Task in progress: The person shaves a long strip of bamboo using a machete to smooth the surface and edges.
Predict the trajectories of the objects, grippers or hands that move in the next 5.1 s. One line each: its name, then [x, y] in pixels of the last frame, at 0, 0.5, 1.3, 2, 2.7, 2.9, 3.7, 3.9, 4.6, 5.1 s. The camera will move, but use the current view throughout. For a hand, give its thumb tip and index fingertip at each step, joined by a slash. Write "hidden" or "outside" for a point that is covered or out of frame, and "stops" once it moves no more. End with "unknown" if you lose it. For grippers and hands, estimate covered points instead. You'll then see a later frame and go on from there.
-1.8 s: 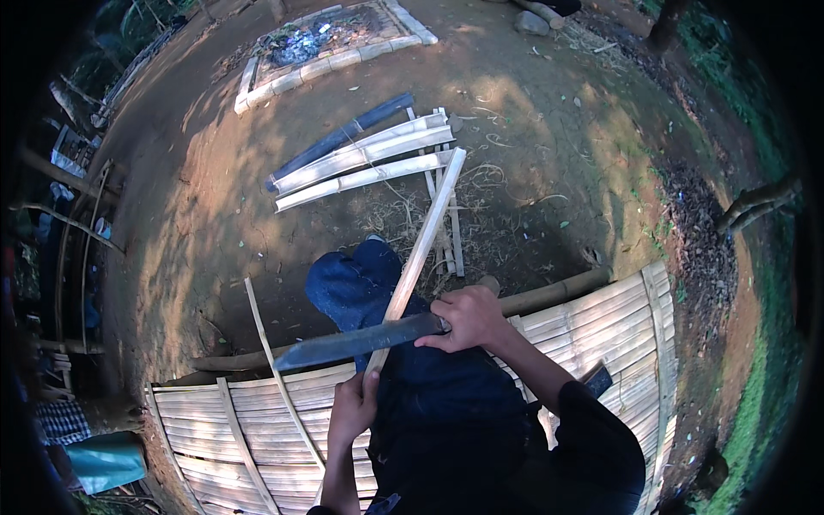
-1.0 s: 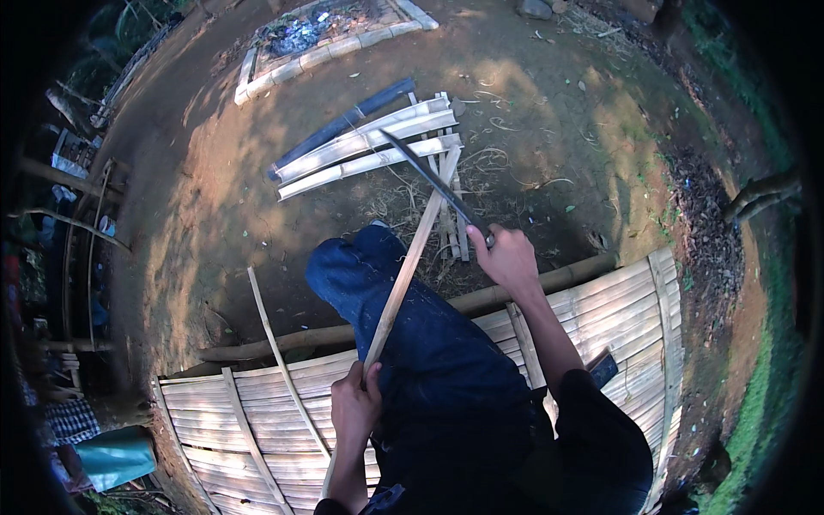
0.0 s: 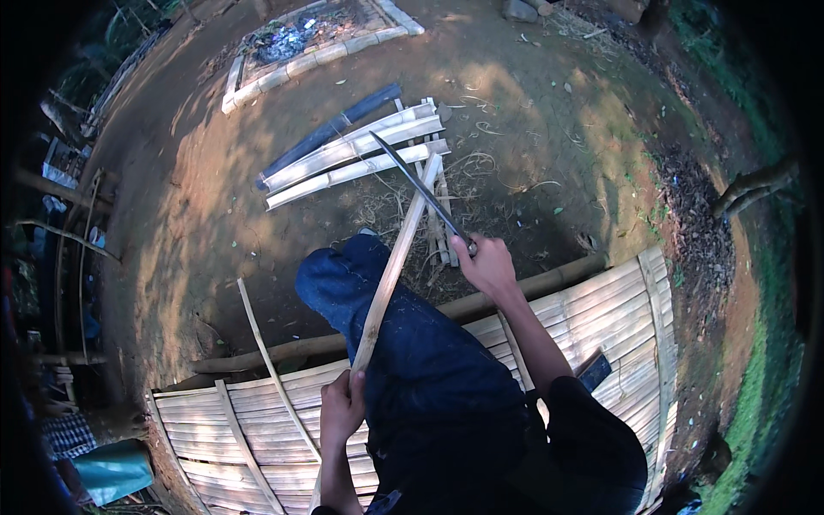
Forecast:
machete with a dark blade: [430, 200] [434, 198] [381, 313] [395, 242] [344, 306] [362, 258] [369, 315] [409, 211] [383, 272] [405, 246]
long bamboo strip: [372, 324] [378, 325] [381, 307] [367, 317] [374, 289] [378, 295] [394, 300] [397, 323] [389, 321] [393, 328]
left hand: [361, 371]/[361, 387] [369, 374]/[364, 387] [367, 363]/[371, 385] [359, 369]/[363, 387] [370, 346]/[366, 358] [375, 350]/[370, 363] [382, 358]/[378, 368] [388, 372]/[385, 383] [384, 371]/[380, 385] [385, 375]/[382, 389]
right hand: [445, 250]/[467, 257] [447, 247]/[471, 254] [418, 319]/[450, 297] [432, 280]/[459, 278] [390, 328]/[422, 307] [406, 288]/[439, 275] [408, 318]/[445, 304] [433, 266]/[460, 270] [424, 306]/[449, 299] [440, 285]/[455, 285]

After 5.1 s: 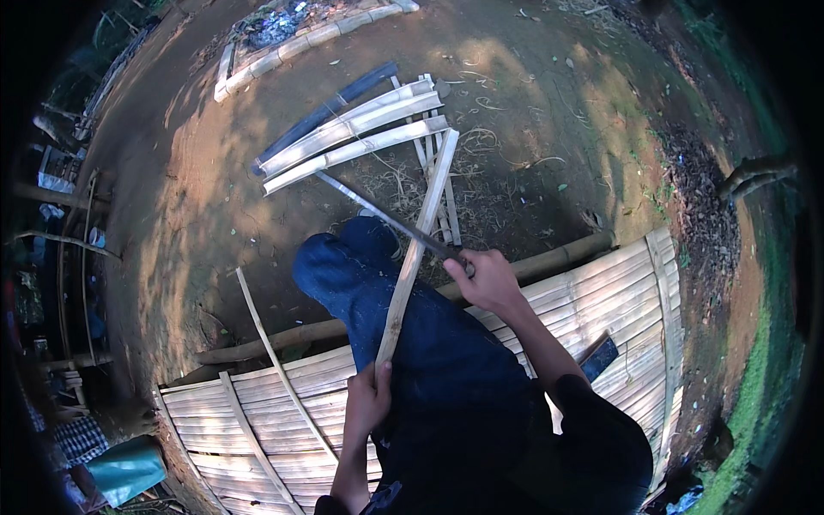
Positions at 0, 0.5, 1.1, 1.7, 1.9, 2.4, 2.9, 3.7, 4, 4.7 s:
machete with a dark blade: [406, 228] [398, 228] [403, 297] [442, 212] [500, 213] [468, 185] [397, 302] [378, 300] [374, 284] [374, 254]
long bamboo strip: [395, 313] [390, 310] [396, 315] [440, 308] [397, 300] [395, 302] [399, 286] [411, 283] [402, 280] [403, 284]
left hand: [387, 363]/[385, 376] [382, 359]/[381, 376] [384, 369]/[382, 387] [406, 367]/[396, 384] [379, 364]/[378, 380] [383, 353]/[379, 367] [388, 344]/[381, 352] [395, 342]/[388, 354] [392, 338]/[386, 349] [394, 334]/[384, 349]
right hand: [443, 269]/[459, 268] [438, 272]/[458, 267] [445, 291]/[471, 271] [475, 248]/[489, 252] [509, 243]/[502, 269] [479, 255]/[477, 277] [436, 321]/[464, 301] [430, 307]/[461, 290] [420, 313]/[449, 298] [418, 291]/[448, 279]

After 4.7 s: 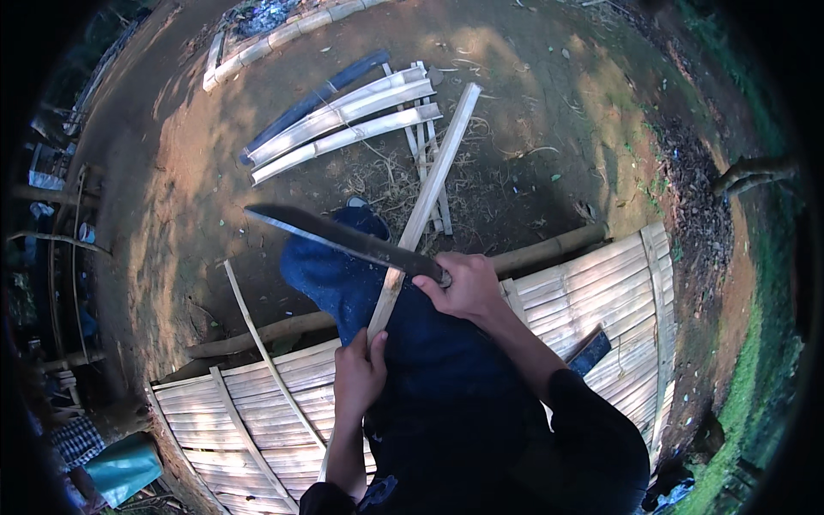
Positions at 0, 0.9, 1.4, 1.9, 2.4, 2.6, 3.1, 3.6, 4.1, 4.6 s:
machete with a dark blade: [364, 246] [407, 188] [393, 200] [399, 206] [381, 258] [435, 194] [369, 267] [412, 203] [422, 212] [425, 210]
long bamboo strip: [394, 277] [388, 288] [381, 282] [381, 293] [389, 286] [387, 287] [394, 265] [367, 277] [396, 284] [393, 290]
left hand: [385, 328]/[375, 343] [378, 340]/[373, 352] [372, 338]/[368, 353] [374, 345]/[371, 358] [378, 340]/[374, 354] [380, 339]/[377, 353] [383, 321]/[380, 333] [363, 328]/[364, 348] [380, 334]/[378, 353] [377, 344]/[372, 362]
right hand: [410, 285]/[440, 272] [438, 241]/[455, 249] [435, 241]/[459, 243] [439, 247]/[462, 249] [433, 277]/[461, 267] [452, 251]/[472, 259] [413, 299]/[445, 285] [435, 253]/[454, 257] [442, 261]/[461, 265] [456, 253]/[469, 259]

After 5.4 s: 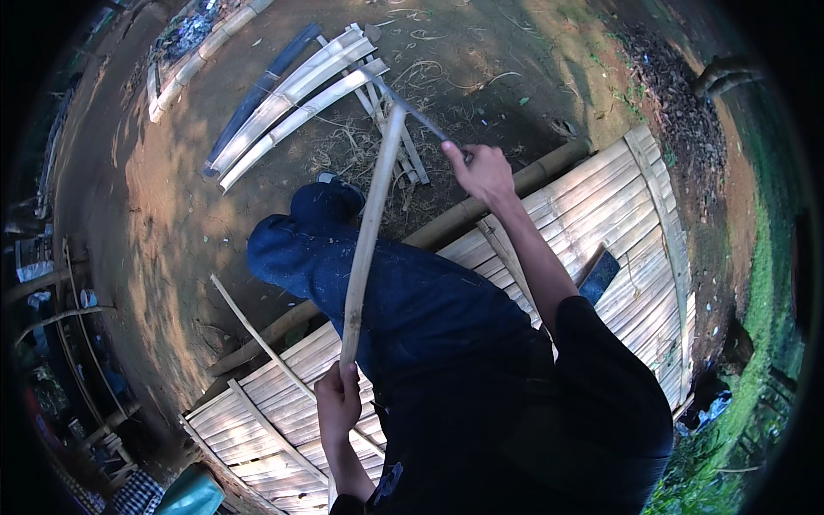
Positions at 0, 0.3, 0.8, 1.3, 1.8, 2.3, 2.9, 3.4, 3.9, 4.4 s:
machete with a dark blade: [421, 118] [362, 223] [438, 171] [424, 170] [422, 174] [465, 176] [456, 193] [432, 249] [419, 218] [419, 210]
long bamboo strip: [354, 306] [409, 279] [294, 296] [256, 333] [254, 363] [255, 350] [264, 331] stops
left hand: [356, 361]/[362, 380] [396, 338]/[394, 355] [308, 342]/[317, 351] [277, 371]/[286, 374] [281, 397]/[291, 397] [279, 385]/[287, 383] [285, 367]/[292, 369] [286, 364]/[289, 364] stops
right hand: [436, 162]/[460, 175] [404, 234]/[432, 228] [459, 200]/[466, 228] [456, 204]/[467, 231] [468, 195]/[489, 192] [492, 207]/[502, 210] [493, 232]/[506, 247] [473, 254]/[492, 262] [456, 240]/[478, 261] [456, 227]/[474, 261]

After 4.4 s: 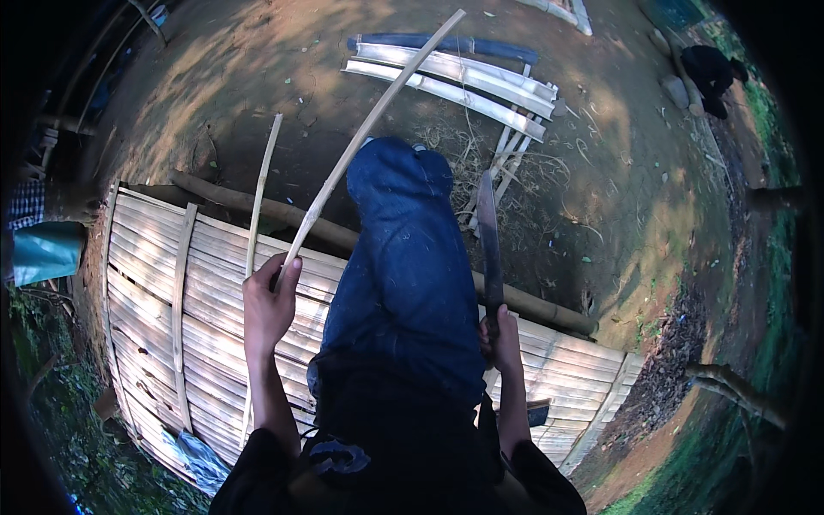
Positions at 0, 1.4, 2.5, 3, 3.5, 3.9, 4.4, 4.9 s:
machete with a dark blade: [492, 264] [467, 242] [458, 218] [477, 229] [496, 230] [507, 233] [485, 226] [488, 225]
long bamboo strip: [312, 216] [320, 212] [306, 210] [309, 209] [311, 218] [321, 219] [355, 215] [378, 235]
left hand: [299, 258]/[294, 262] [304, 254]/[298, 254] [294, 255]/[290, 265] [298, 253]/[293, 259] [300, 260]/[295, 262] [307, 264]/[301, 264] [331, 259]/[324, 266] [360, 262]/[355, 281]
right hand: [503, 301]/[486, 333] [488, 282]/[485, 313] [478, 260]/[474, 289] [484, 259]/[477, 290] [506, 265]/[488, 293] [512, 276]/[491, 300] [487, 278]/[476, 301] [490, 288]/[482, 310]

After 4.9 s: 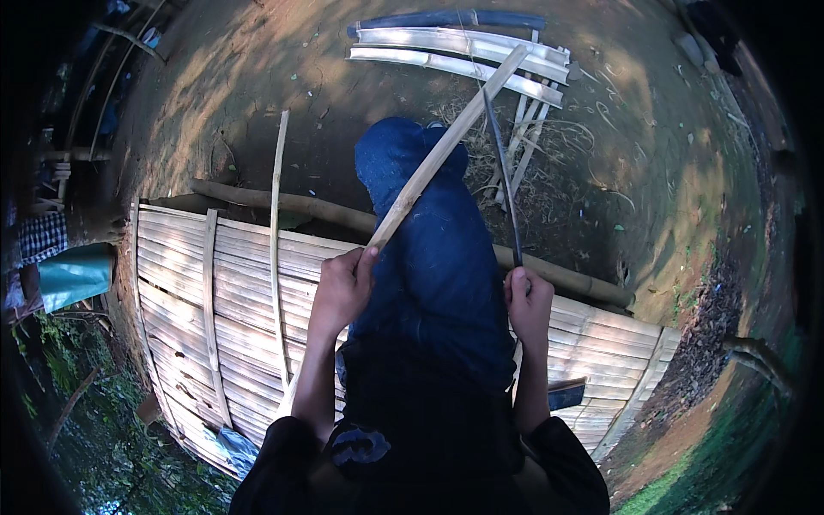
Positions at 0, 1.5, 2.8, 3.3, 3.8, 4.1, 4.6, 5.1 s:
machete with a dark blade: [507, 200] [615, 242] [543, 153] [522, 175] [506, 175] [513, 173] [448, 180] [499, 179]
long bamboo strip: [393, 219] [292, 211] [394, 223] [323, 269] [371, 231] [355, 221] [375, 226] [351, 300]
left hand: [376, 249]/[374, 268] [295, 272]/[291, 256] [396, 229]/[386, 214] [344, 264]/[337, 230] [314, 316]/[303, 306] [298, 314]/[293, 316] [364, 258]/[362, 248] [341, 334]/[333, 311]
right hand: [513, 266]/[508, 289] [612, 278]/[586, 298] [518, 223]/[516, 238] [505, 233]/[505, 248] [495, 234]/[497, 248] [500, 234]/[500, 249] [463, 244]/[473, 256] [493, 236]/[494, 256]

